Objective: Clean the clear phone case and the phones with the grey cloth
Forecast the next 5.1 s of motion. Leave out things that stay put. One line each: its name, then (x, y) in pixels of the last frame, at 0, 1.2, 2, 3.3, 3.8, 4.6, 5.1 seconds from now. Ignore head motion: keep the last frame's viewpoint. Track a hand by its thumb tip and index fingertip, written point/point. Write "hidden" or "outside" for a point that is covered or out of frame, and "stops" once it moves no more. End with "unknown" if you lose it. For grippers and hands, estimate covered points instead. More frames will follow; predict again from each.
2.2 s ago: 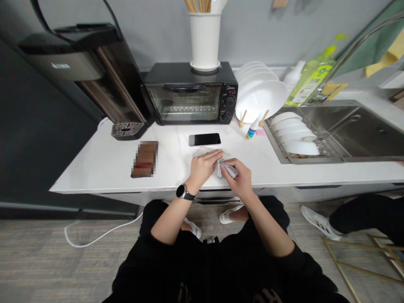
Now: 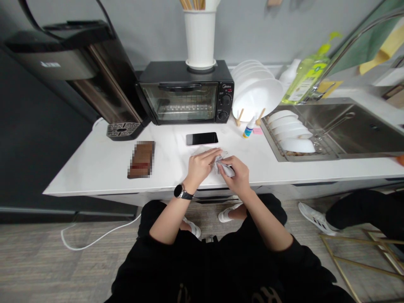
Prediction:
grey cloth: (222, 167) (227, 164) (222, 169) (222, 170) (232, 162) (226, 165) (240, 159)
left hand: (212, 157)/(223, 153) (215, 157)/(224, 153) (209, 159)/(223, 153) (211, 159)/(225, 155) (216, 159)/(225, 156) (216, 159)/(224, 157) (207, 162)/(205, 154)
right hand: (219, 166)/(218, 166) (225, 161)/(225, 162) (219, 167)/(218, 166) (220, 171)/(216, 168) (234, 155)/(232, 163) (229, 167)/(220, 160) (235, 157)/(233, 157)

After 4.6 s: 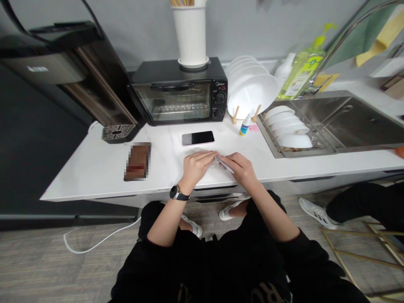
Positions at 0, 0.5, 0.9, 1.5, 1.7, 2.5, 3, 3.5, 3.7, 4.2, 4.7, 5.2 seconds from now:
grey cloth: (222, 163) (236, 157) (230, 155) (225, 157) (228, 154) (229, 154) (203, 175) (216, 163) (229, 152) (203, 171) (222, 157) (215, 162)
left hand: (212, 157)/(220, 155) (203, 161)/(200, 153) (205, 167)/(209, 163) (204, 168)/(209, 163) (203, 168)/(209, 162) (203, 168)/(209, 162) (198, 167)/(206, 166) (203, 167)/(208, 162) stops
right hand: (225, 166)/(216, 159) (231, 155)/(229, 156) (231, 155)/(226, 147) (226, 159)/(219, 148) (231, 154)/(225, 144) (231, 155)/(225, 144) (208, 176)/(199, 163) (221, 164)/(211, 152) (233, 154)/(224, 143) (209, 173)/(199, 161) (226, 158)/(217, 147) (218, 164)/(210, 152)

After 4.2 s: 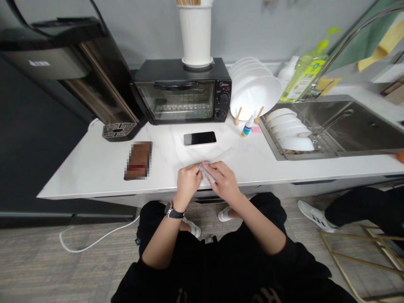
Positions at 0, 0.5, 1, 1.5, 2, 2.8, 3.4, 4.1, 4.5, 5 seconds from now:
grey cloth: (206, 172) (225, 158) (217, 163) (219, 160) (219, 161) (232, 153) (204, 170) (218, 161) (206, 168) (233, 152)
right hand: (211, 174)/(201, 162) (229, 160)/(220, 148) (220, 165)/(213, 153) (227, 163)/(216, 152) (222, 164)/(215, 151) (237, 154)/(230, 143) (214, 173)/(201, 163) (223, 164)/(214, 152) (217, 170)/(204, 160) (237, 153)/(229, 145)

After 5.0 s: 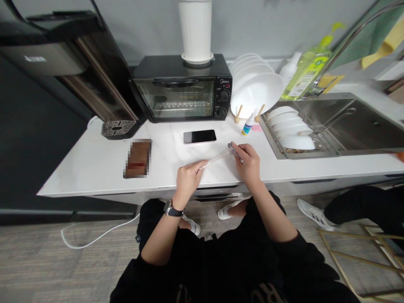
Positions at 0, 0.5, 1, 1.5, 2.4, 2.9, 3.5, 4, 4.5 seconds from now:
grey cloth: (233, 151) (203, 169) (231, 149) (202, 169) (239, 148) (222, 160) (226, 156) (216, 164) (227, 156)
left hand: (204, 166)/(209, 162) (201, 166)/(206, 167) (204, 166)/(209, 161) (200, 166)/(203, 172) (205, 151)/(208, 151) (210, 157)/(219, 151) (211, 158)/(220, 152) (207, 159)/(219, 151) (211, 159)/(220, 152)
right hand: (237, 152)/(229, 143) (211, 172)/(199, 162) (236, 151)/(228, 143) (209, 173)/(197, 163) (239, 149)/(234, 143) (224, 164)/(218, 152) (229, 160)/(224, 148) (219, 171)/(215, 160) (229, 160)/(225, 147)

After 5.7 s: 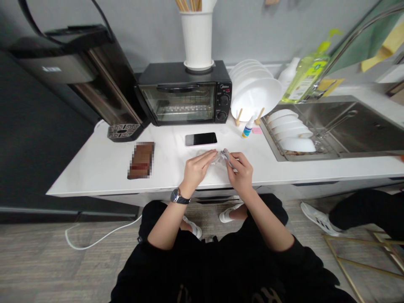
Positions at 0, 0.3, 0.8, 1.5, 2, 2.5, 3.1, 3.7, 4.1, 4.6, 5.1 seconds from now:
grey cloth: (225, 157) (215, 165) (226, 156) (215, 165) (228, 154) (216, 163) (212, 167) (226, 156) (216, 161) (226, 155) (215, 162)
right hand: (228, 161)/(223, 149) (219, 171)/(212, 159) (230, 161)/(223, 151) (220, 170)/(212, 158) (231, 158)/(223, 154) (223, 169)/(215, 158) (221, 170)/(211, 163) (230, 161)/(221, 153) (221, 167)/(213, 157) (229, 159)/(222, 149) (219, 168)/(212, 158)

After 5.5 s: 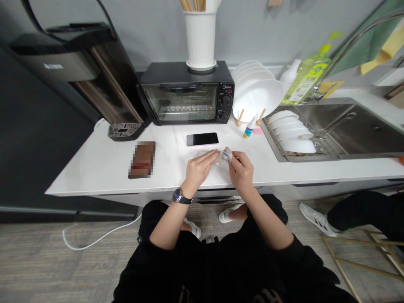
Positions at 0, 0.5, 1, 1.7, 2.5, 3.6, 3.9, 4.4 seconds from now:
grey cloth: (227, 156) (219, 162) (225, 156) (227, 155) (227, 154) (221, 158) (234, 148) (231, 153)
left hand: (213, 161)/(222, 153) (211, 160)/(221, 153) (212, 161)/(221, 153) (213, 162)/(222, 153) (213, 161)/(222, 153) (213, 159)/(222, 151) (209, 145)/(210, 140) (211, 153)/(205, 142)
right hand: (229, 159)/(223, 151) (223, 165)/(215, 159) (227, 160)/(220, 153) (228, 158)/(222, 152) (228, 158)/(221, 151) (225, 159)/(216, 154) (235, 147)/(234, 154) (230, 151)/(236, 159)

